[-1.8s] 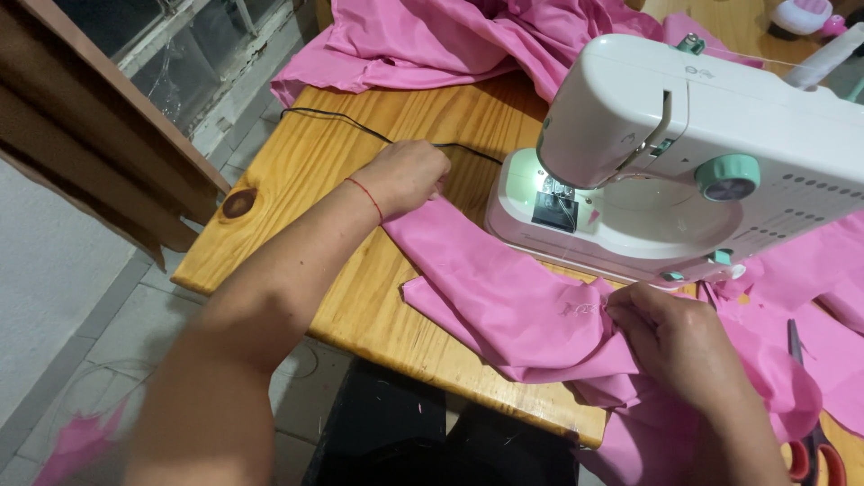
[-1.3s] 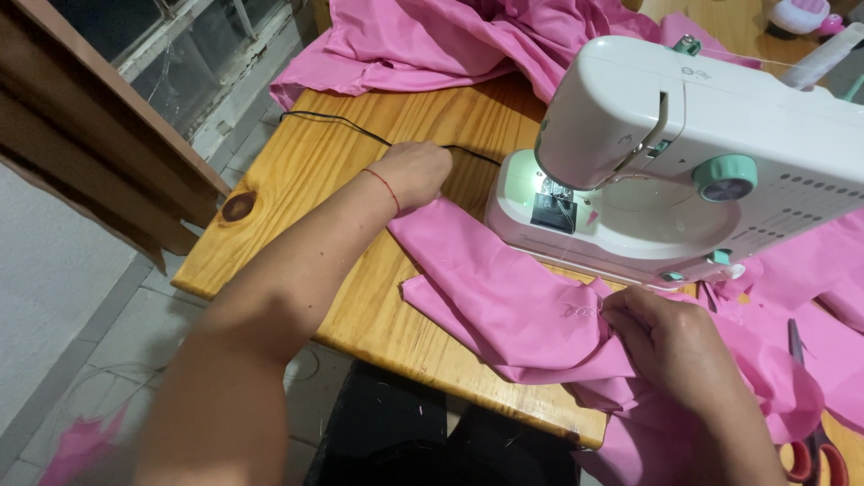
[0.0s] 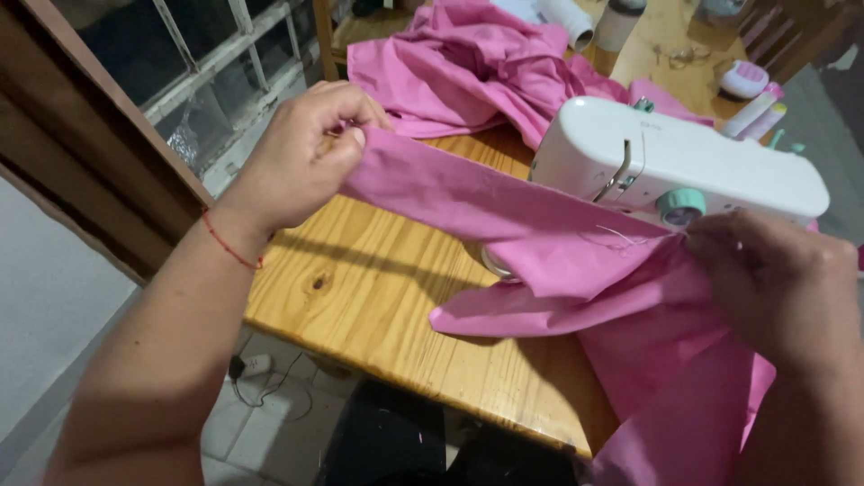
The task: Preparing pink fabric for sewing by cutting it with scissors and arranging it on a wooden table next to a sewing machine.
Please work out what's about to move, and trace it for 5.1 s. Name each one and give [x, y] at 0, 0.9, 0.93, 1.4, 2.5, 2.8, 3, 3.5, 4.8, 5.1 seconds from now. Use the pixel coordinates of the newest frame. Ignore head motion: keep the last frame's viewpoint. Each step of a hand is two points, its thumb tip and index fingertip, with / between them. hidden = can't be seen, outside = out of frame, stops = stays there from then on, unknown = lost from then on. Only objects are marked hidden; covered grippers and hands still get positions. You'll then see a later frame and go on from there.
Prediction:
pink fabric piece with sewn-on strips: [614, 290] [587, 305] [584, 306] [536, 314] [530, 323] [523, 318] [532, 326] [538, 354] [482, 311] [474, 313]
left hand: [350, 134]/[360, 151] [327, 132]/[336, 132] [328, 140]/[336, 140] [308, 233]/[322, 230] [394, 369]/[386, 273] [479, 358]/[488, 306] [511, 352]/[516, 319] [488, 312]/[500, 312] [333, 215]/[332, 221] [338, 211]/[336, 217]
right hand: [702, 238]/[696, 234] [609, 251]/[603, 248] [601, 254]/[597, 253] [512, 328]/[502, 315] [460, 360]/[472, 348] [475, 349]/[489, 331] [520, 336]/[507, 338] [546, 330]/[545, 316] [634, 460]/[604, 431] [549, 445]/[545, 412]

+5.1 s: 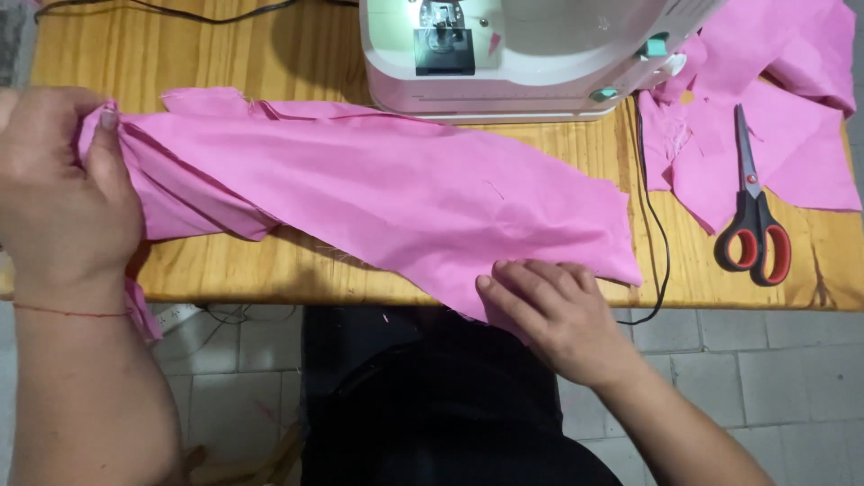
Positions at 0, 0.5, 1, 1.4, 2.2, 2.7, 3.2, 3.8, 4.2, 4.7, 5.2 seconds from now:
pink fabric piece with sewn-on strips: [371, 196] [373, 183] [398, 267] [372, 263] [368, 266] [369, 266] [387, 257] [413, 249] [391, 249] [414, 246] [379, 245]
left hand: [96, 108]/[103, 118] outside [204, 178]/[196, 172] [216, 187]/[211, 187] [208, 183]/[203, 188] [206, 182]/[202, 186] [204, 168]/[197, 173] [239, 173]/[224, 175] [233, 171]/[218, 174] [228, 170]/[225, 175] [203, 174]/[213, 184]
right hand: [500, 312]/[489, 284] [693, 172]/[697, 184] [598, 186]/[615, 170] [592, 226]/[589, 223] [605, 242]/[605, 243] [595, 241]/[600, 247] [631, 210]/[639, 212] [659, 185]/[672, 166] [596, 168]/[614, 171] [662, 161]/[675, 160] [627, 168]/[640, 164]

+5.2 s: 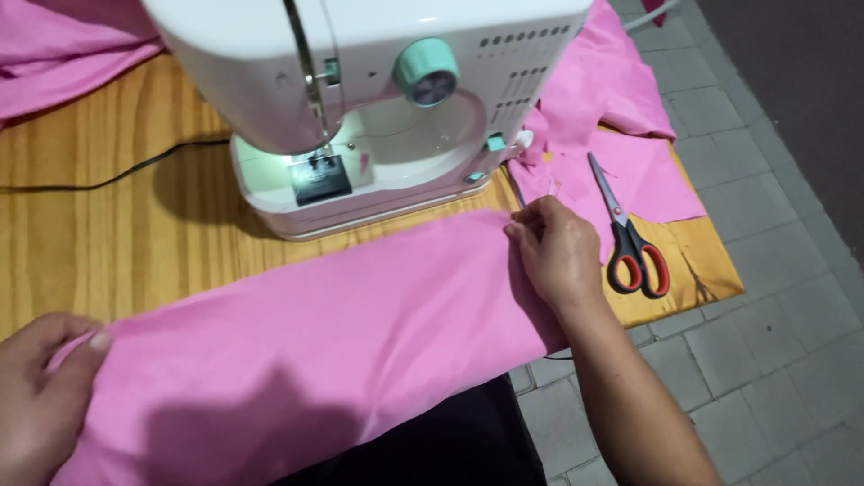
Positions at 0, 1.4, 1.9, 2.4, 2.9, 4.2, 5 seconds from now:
pink fabric piece with sewn-on strips: [304, 358] [288, 364] [289, 364] [287, 358] [276, 364] [290, 363] [287, 362]
left hand: [102, 336]/[115, 342] [82, 359]/[84, 363] [78, 361]/[82, 365] [81, 357]/[87, 363] [39, 356]/[46, 352] [479, 214]/[485, 219] [492, 225]/[494, 235]
right hand: [511, 227]/[522, 221] [493, 221]/[493, 223] [494, 209]/[495, 209] [483, 208]/[484, 207] [504, 210]/[506, 215] [494, 231]/[495, 233] [497, 231]/[505, 228]

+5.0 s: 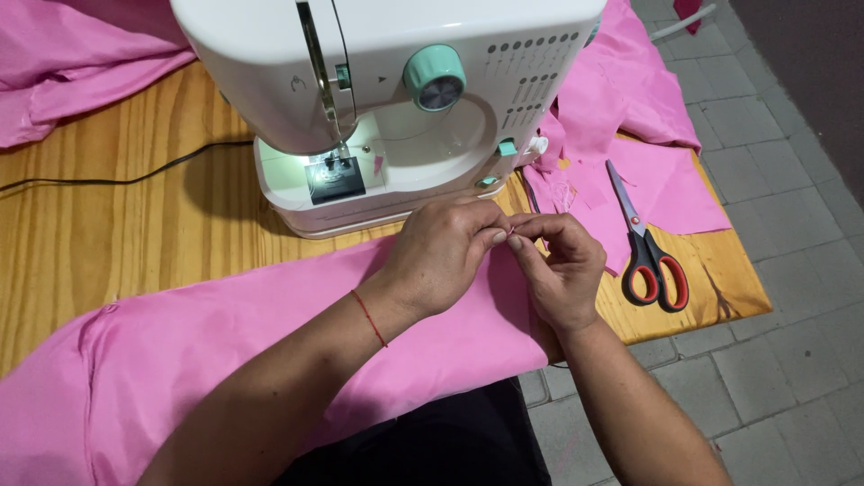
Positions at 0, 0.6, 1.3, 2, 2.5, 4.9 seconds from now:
pink fabric piece with sewn-on strips: [297, 354] [291, 356] [337, 345] [335, 348] [392, 315] [339, 326]
left hand: [502, 229]/[504, 238] [505, 246]/[503, 240] [284, 279]/[271, 284] [123, 341]/[129, 339] [98, 354]/[98, 353] [96, 320]/[98, 307]
right hand: [508, 235]/[516, 233] [523, 227]/[520, 225] [544, 214]/[541, 214] [524, 212]/[522, 265] [587, 209]/[584, 190] unknown

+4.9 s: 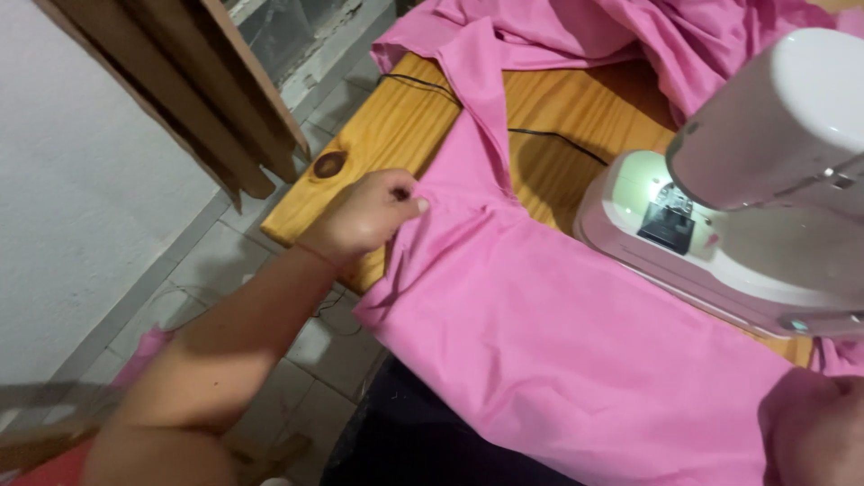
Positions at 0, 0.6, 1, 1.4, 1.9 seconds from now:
pink fabric piece with sewn-on strips: [560, 337] [535, 336] [546, 334] [542, 332] [531, 327]
left hand: [423, 204]/[422, 195] [404, 178]/[391, 187] [416, 200]/[428, 151] [452, 255]/[447, 174] [452, 251]/[445, 170]

